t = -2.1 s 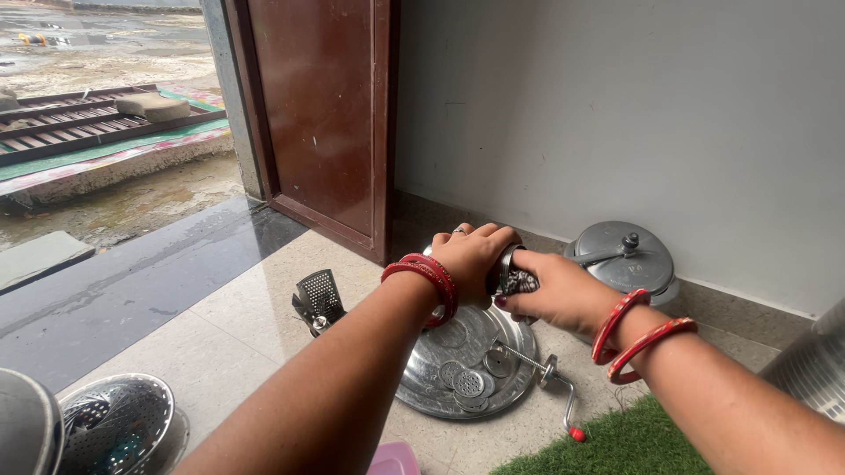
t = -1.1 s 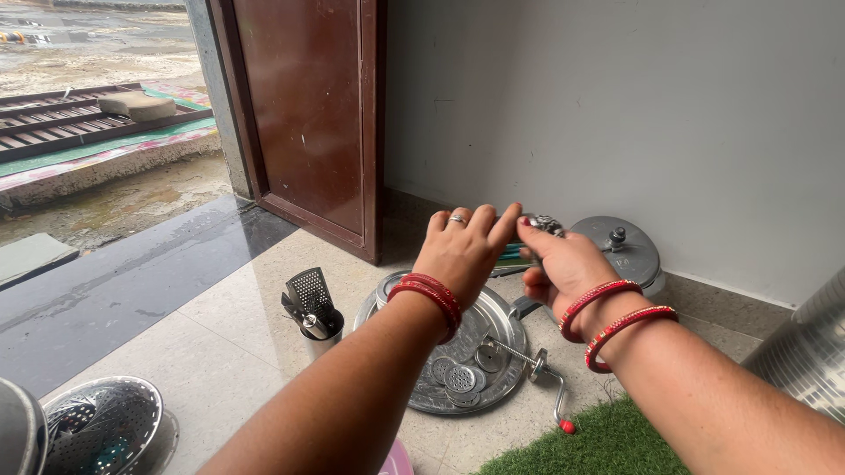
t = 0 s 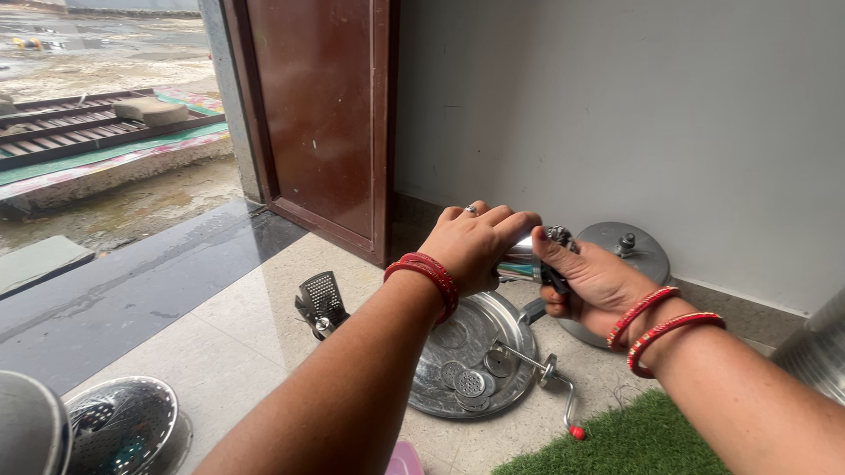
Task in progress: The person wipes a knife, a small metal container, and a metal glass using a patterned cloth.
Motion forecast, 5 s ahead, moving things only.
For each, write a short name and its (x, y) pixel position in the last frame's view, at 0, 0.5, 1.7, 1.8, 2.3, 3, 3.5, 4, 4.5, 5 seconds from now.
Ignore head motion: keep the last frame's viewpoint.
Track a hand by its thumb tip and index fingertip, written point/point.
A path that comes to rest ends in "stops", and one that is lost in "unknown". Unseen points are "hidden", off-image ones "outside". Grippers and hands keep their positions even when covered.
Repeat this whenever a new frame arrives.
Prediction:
black patterned cloth: (558, 257) (546, 254) (535, 263) (540, 255) (513, 257) (431, 241) (510, 265) (513, 275) (529, 288) (533, 277)
steel cylindrical glass: (508, 253) (483, 254) (478, 241) (477, 241) (478, 249) (503, 254) (483, 248) (482, 252) (501, 277) (445, 281)
left hand: (491, 281)/(541, 224) (467, 289)/(507, 230) (476, 261)/(503, 218) (472, 269)/(501, 220) (465, 289)/(500, 229) (511, 277)/(536, 232) (483, 265)/(509, 225) (479, 274)/(506, 227) (494, 309)/(527, 260) (438, 295)/(465, 258)
right hand: (542, 234)/(537, 262) (546, 259)/(541, 241) (540, 242)/(531, 259) (554, 231)/(543, 246) (546, 294)/(522, 262) (493, 293)/(482, 267) (505, 283)/(502, 262) (488, 311)/(498, 264) (513, 310)/(517, 306) (579, 279)/(574, 276)

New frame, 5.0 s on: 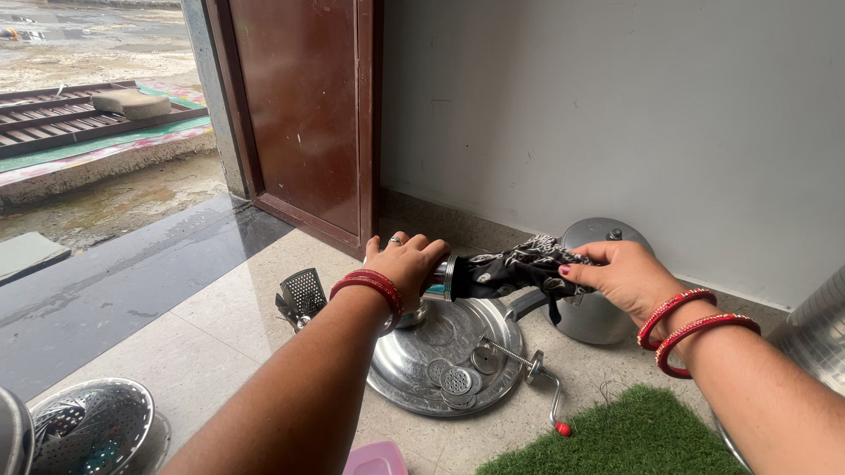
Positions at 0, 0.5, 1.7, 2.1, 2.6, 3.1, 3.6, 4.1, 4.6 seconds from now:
black patterned cloth: (518, 270) (522, 255) (478, 317) (431, 309) (470, 367) (473, 370) (491, 387) (519, 404) (525, 401)
steel cylindrical glass: (429, 276) (408, 272) (457, 255) (418, 234) (417, 263) (424, 306) (424, 297) (420, 313) (420, 313)
left hand: (422, 289)/(449, 252) (405, 297)/(429, 254) (444, 296)/(470, 237) (406, 272)/(426, 217) (424, 290)/(402, 229) (421, 319)/(420, 308) (436, 302)/(428, 276) (464, 354)/(486, 343) (486, 345)/(496, 325)
right hand: (564, 271)/(559, 269) (596, 238)/(595, 236) (485, 257)/(497, 243) (458, 247)/(467, 242) (476, 311)/(477, 300) (476, 320)/(481, 304) (507, 335)/(507, 318) (537, 354)/(527, 339) (538, 359)/(527, 343)

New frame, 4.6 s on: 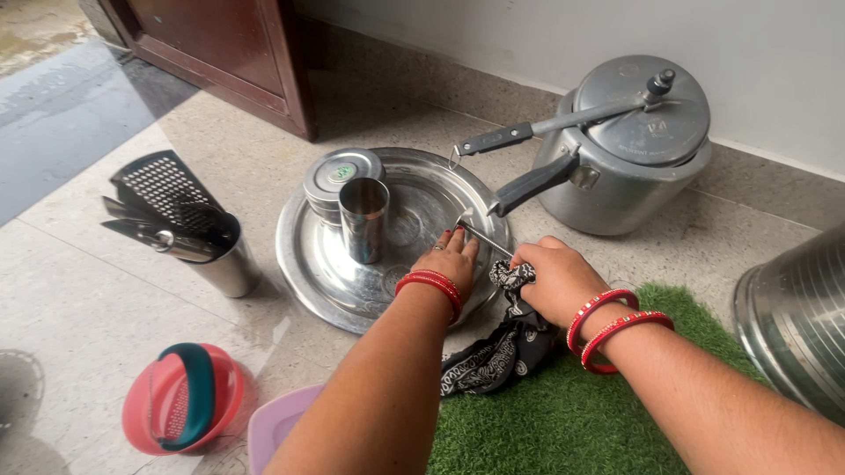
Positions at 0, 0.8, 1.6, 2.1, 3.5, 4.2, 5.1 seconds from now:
black patterned cloth: (508, 346) (508, 340) (458, 201) (505, 268) (505, 347) (495, 352) (514, 348)
left hand: (460, 265)/(474, 235) (461, 239)/(461, 235) (447, 68)/(482, 122) (504, 142)/(515, 148) (370, 196)/(376, 176) (361, 199)/(374, 192) (395, 320)/(443, 270)
right hand: (530, 289)/(516, 266) (530, 283)/(517, 260) (452, 105)/(456, 49) (546, 97)/(553, 117) (445, 196)/(463, 182) (436, 227)/(449, 208) (475, 277)/(477, 254)

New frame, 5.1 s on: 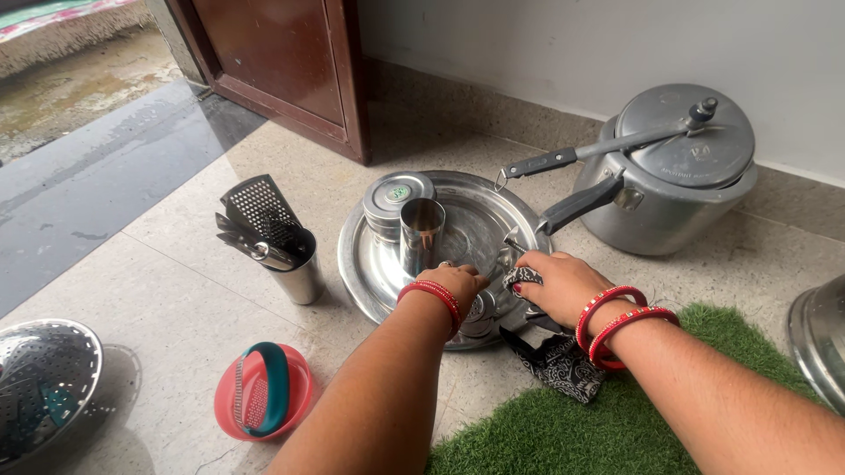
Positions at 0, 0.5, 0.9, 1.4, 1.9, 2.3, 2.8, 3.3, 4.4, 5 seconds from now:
black patterned cloth: (557, 356) (553, 352) (544, 352) (549, 352) (551, 353) (557, 361) (498, 289) (553, 163) (515, 164) (638, 184)
left hand: (443, 327)/(488, 282) (467, 290)/(466, 278) (440, 337)/(444, 292) (457, 312)/(462, 285) (445, 291)/(455, 281) (451, 265)/(455, 257) (465, 83)/(521, 119) (529, 31)/(567, 91) outside/(527, 44) (696, 0)/(724, 24)
right hand: (519, 289)/(521, 268) (524, 297)/(525, 277) (521, 299)/(520, 280) (520, 300)/(519, 279) (517, 297)/(518, 274) (510, 273)/(514, 242) (514, 179)/(514, 114) (556, 107)/(609, 61) outside outside

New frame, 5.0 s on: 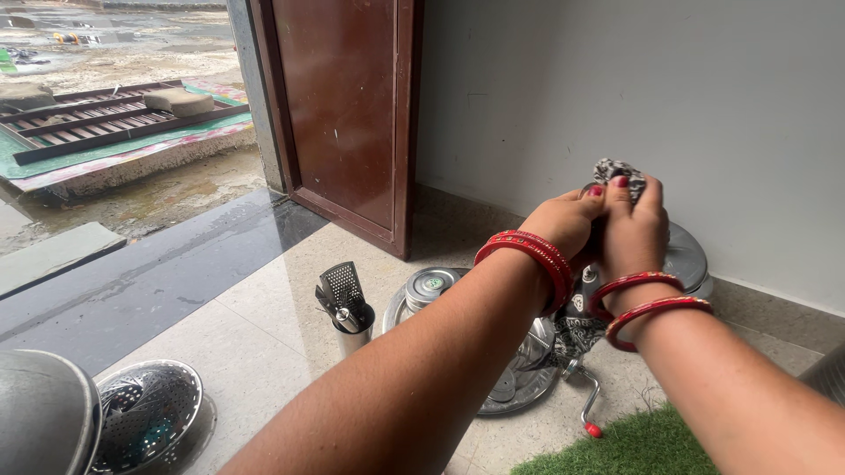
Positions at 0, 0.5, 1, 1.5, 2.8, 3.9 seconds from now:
black patterned cloth: (590, 264) (554, 279) (548, 311) (559, 336) (539, 367) (543, 384)
perforated steel disc: hidden hidden (539, 222) (520, 237) hidden hidden
left hand: (600, 182)/(620, 189) (521, 172)/(550, 203) (546, 222)/(548, 221) (515, 227)/(526, 220) (457, 285)/(467, 278) (459, 378)/(486, 360)
right hand: (619, 174)/(622, 177) (546, 201)/(553, 182) (571, 217)/(583, 206) (552, 242)/(557, 224) (519, 302)/(519, 289) (524, 341)/(520, 327)

